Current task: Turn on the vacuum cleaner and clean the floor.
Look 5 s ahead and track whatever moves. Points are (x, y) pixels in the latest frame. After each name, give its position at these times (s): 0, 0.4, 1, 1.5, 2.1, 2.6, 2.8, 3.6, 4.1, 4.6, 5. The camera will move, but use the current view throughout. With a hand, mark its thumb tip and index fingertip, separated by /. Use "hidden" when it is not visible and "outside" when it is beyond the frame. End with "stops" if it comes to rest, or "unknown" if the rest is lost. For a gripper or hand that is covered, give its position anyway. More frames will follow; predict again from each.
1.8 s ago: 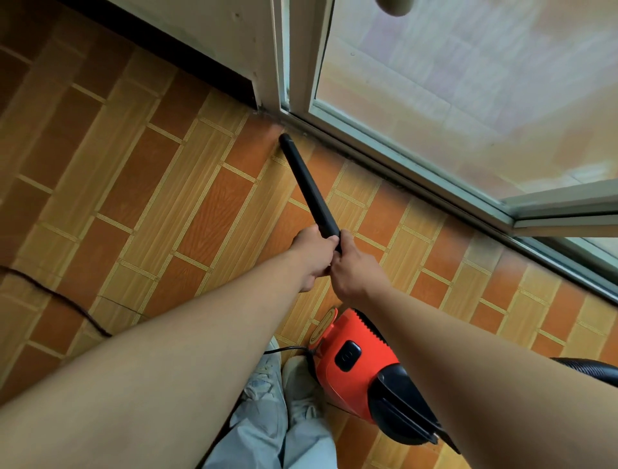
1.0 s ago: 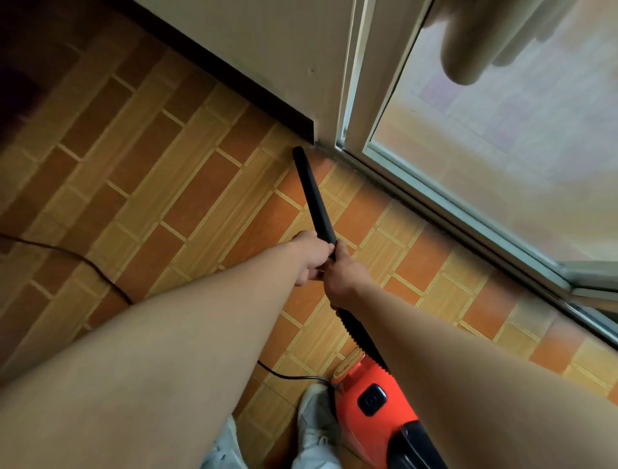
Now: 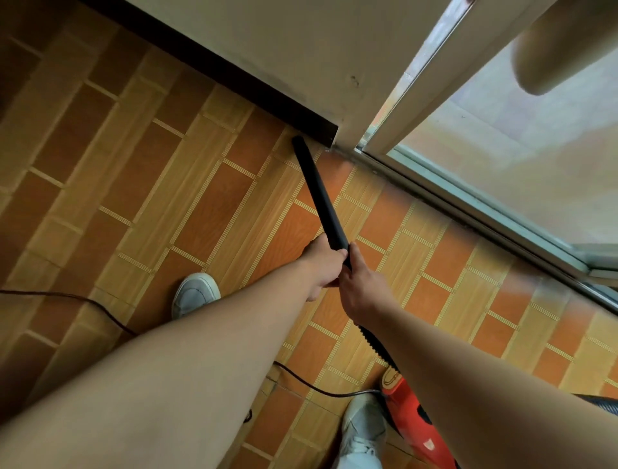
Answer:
black vacuum wand with hose: (326, 210) (306, 197) (268, 172) (233, 150) (209, 130) (194, 114) (190, 110) (138, 77) (106, 61) (74, 37) (53, 27)
left hand: (343, 251)/(339, 239) (322, 237)/(320, 224) (284, 210)/(284, 199) (248, 187)/(251, 179) (226, 169)/(230, 161) (210, 150)/(216, 141) (205, 145)/(209, 137) (152, 110)/(160, 107) (126, 94)/(136, 91) (95, 72)/(108, 68) (80, 64)/(90, 59)
right hand: (342, 261)/(352, 238) (320, 247)/(331, 225) (281, 222)/(293, 201) (246, 204)/(260, 177) (222, 183)/(236, 157) (215, 167)/(223, 138) (209, 161)/(218, 134) (154, 127)/(170, 101) (123, 105)/(140, 83) (90, 78)/(105, 57) (69, 68)/(84, 48)

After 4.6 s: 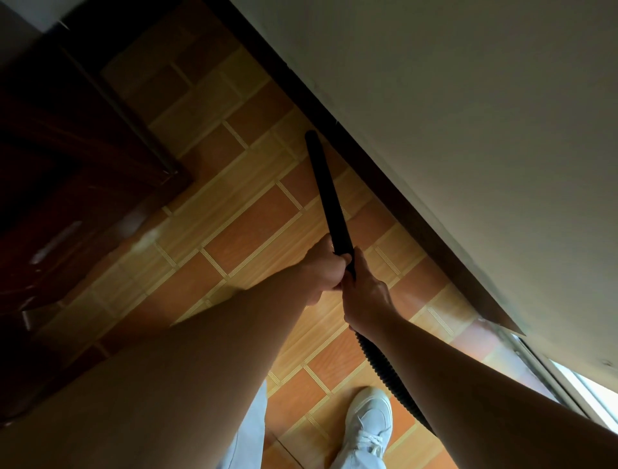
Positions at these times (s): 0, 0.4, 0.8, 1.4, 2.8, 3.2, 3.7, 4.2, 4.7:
black vacuum wand with hose: (334, 213) (315, 193) (289, 182) (247, 182) (260, 113) (245, 101) (220, 100) (191, 119) (179, 122)
left hand: (346, 255)/(346, 239) (329, 237)/(329, 221) (306, 224)/(305, 208) (273, 223)/(274, 209) (276, 153)/(276, 136) (263, 142)/(260, 124) (247, 133)/(237, 121) (222, 150)/(212, 139) (213, 152)/(206, 142)
right hand: (346, 269)/(355, 239) (326, 248)/(336, 221) (301, 234)/(312, 208) (269, 232)/(275, 207) (272, 161)/(281, 142) (261, 149)/(270, 129) (246, 143)/(252, 127) (225, 159)/(227, 144) (213, 161)/(209, 149)

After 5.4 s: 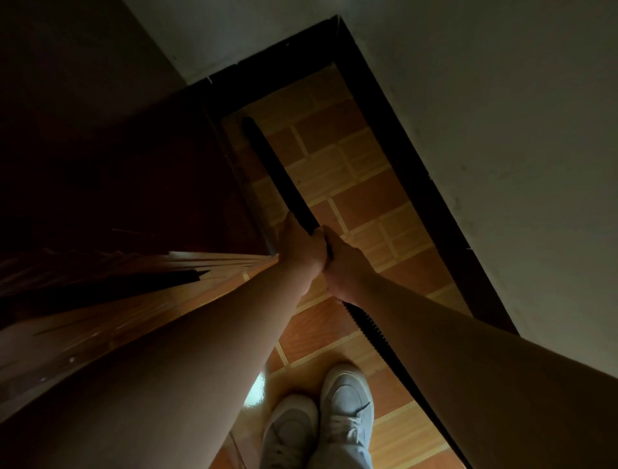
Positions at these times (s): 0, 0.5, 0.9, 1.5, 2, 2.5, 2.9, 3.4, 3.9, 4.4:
black vacuum wand with hose: (292, 197) (324, 170) (340, 189) (457, 312) hidden hidden hidden hidden hidden hidden
left hand: (318, 226)/(301, 209) (340, 210)/(330, 185) (362, 229)/(346, 214) (494, 429)/(441, 373) unknown
right hand: (321, 251)/(319, 223) (336, 232)/(343, 202) (356, 250)/(359, 226) outside unknown

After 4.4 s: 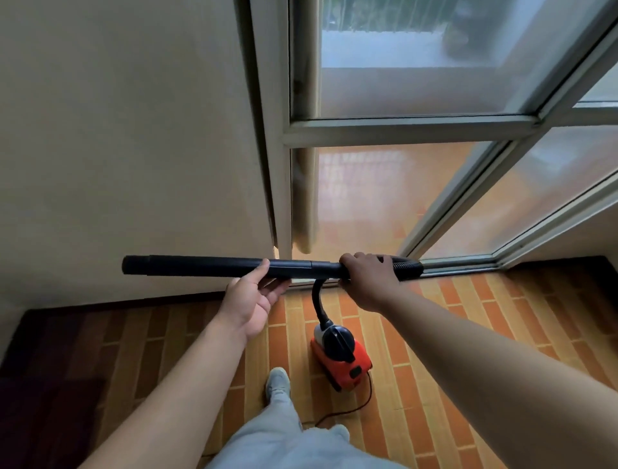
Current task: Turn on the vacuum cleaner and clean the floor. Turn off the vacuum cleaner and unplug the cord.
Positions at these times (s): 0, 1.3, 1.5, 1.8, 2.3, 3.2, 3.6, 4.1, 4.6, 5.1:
black vacuum wand with hose: (241, 268) (359, 279) (369, 296) (380, 330) (364, 343) (343, 406) (343, 407) (340, 396) (339, 392) (339, 386)
left hand: (271, 266)/(271, 266) (360, 283)/(356, 288) (364, 299)/(363, 301) (375, 326)/(369, 330) (372, 342)/(369, 343) (370, 408)/(363, 413) (364, 411)/(357, 415) (363, 406)/(355, 410) (362, 404)/(354, 407) (361, 399)/(353, 401)
right hand: (340, 278)/(341, 268) (423, 271)/(418, 263) (433, 280)/(427, 270) (444, 304)/(436, 294) (422, 328)/(418, 320) (378, 397)/(376, 390) (360, 374)/(366, 364) (349, 375)/(358, 355) (350, 369)/(358, 355) (351, 369)/(360, 358)

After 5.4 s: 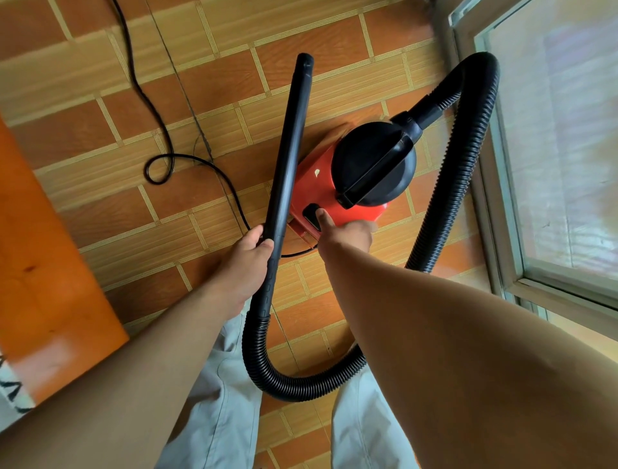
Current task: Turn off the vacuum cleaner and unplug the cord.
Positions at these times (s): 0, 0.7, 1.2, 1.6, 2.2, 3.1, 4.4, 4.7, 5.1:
black vacuum wand with hose: (283, 187) (285, 192) (275, 190) (277, 190) (286, 196) hidden (446, 169) (425, 167) (418, 173)
left hand: (267, 240)/(261, 223) (270, 243)/(263, 228) (261, 247)/(253, 231) (263, 247)/(255, 232) (280, 263)/(267, 242) unknown
right hand: (319, 205)/(352, 224) (316, 212)/(348, 228) (320, 206)/(362, 224) (324, 212)/(356, 224) (335, 240)/(344, 240) outside (437, 211)/(453, 214) (409, 212)/(423, 217) (399, 209)/(415, 212)

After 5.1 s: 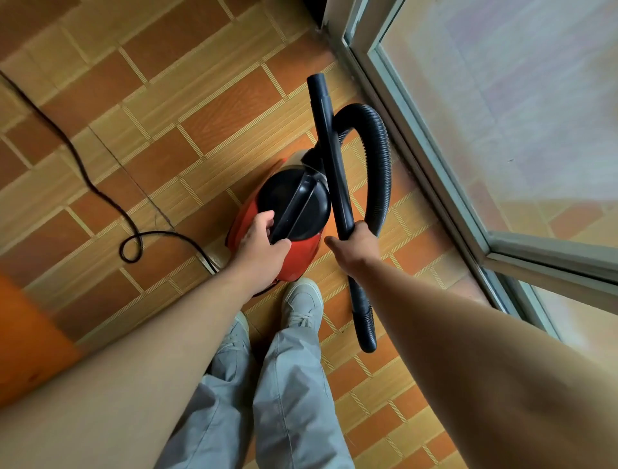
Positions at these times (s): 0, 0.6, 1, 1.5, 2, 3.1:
black vacuum wand with hose: (340, 198) (341, 223) (335, 233) (290, 396) (290, 396) hidden
left hand: (283, 239)/(272, 208) (267, 242)/(253, 212) (246, 264)/(234, 229) unknown
right hand: (329, 236)/(348, 232) (324, 237)/(345, 237) (328, 258)/(360, 251) unknown

